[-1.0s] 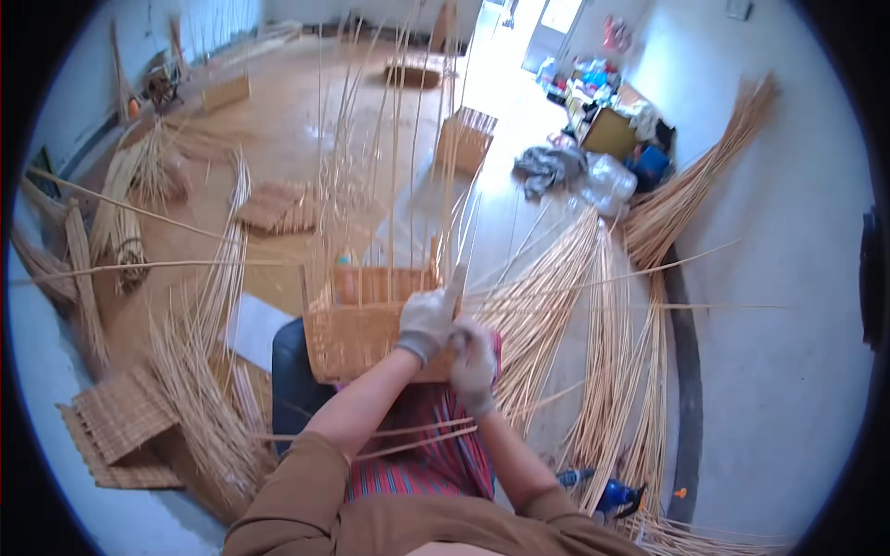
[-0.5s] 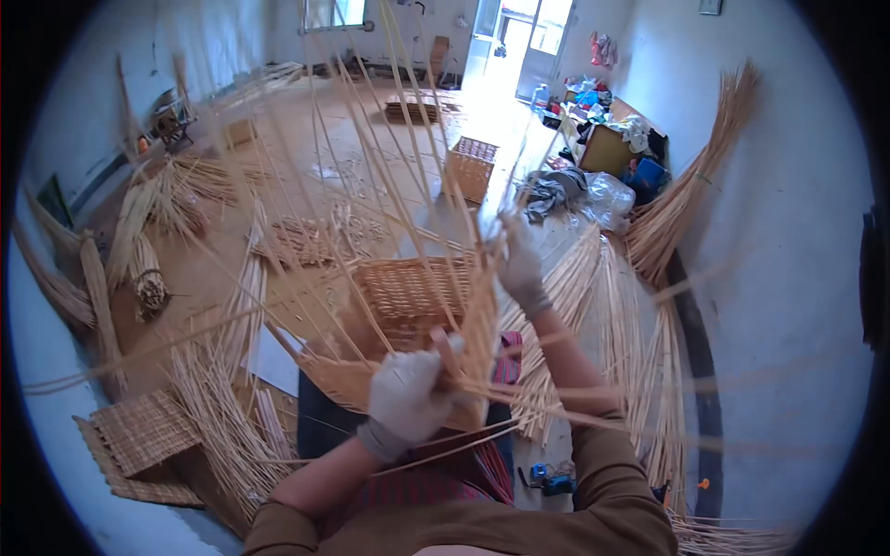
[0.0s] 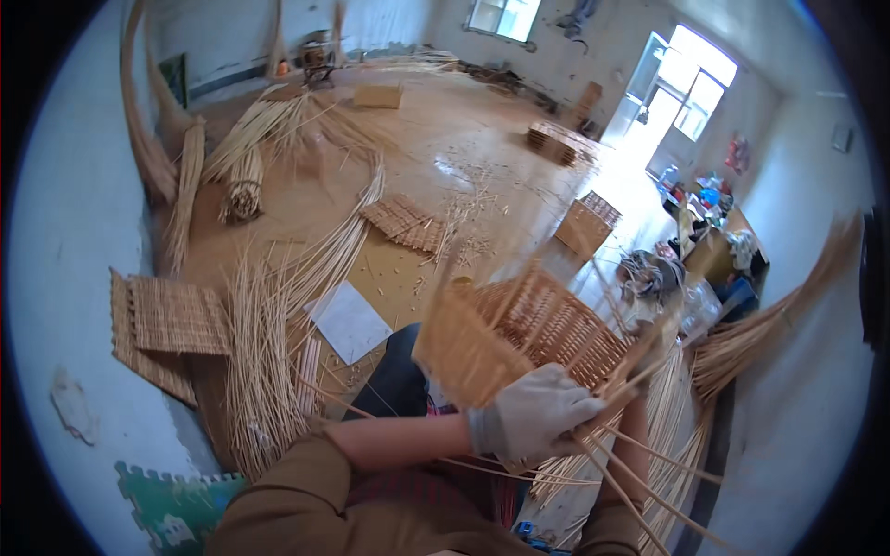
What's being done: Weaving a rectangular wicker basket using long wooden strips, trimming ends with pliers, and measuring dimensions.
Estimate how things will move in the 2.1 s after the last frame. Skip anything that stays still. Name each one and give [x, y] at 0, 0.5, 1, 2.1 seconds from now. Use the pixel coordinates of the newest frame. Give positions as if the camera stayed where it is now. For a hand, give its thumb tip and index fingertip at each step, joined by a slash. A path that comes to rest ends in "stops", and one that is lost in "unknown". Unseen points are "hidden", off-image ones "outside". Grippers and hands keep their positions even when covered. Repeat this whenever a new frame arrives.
unfinished rectangular wicker basket with long upright strips: [517, 343] [575, 341] [535, 354] [510, 317]
left hand: [581, 447]/[603, 408] [612, 303]/[611, 288] [538, 293]/[532, 287] [480, 248]/[476, 249]
right hand: [639, 327]/[639, 317] [664, 355]/[670, 361] [598, 324]/[606, 325] [588, 279]/[596, 280]

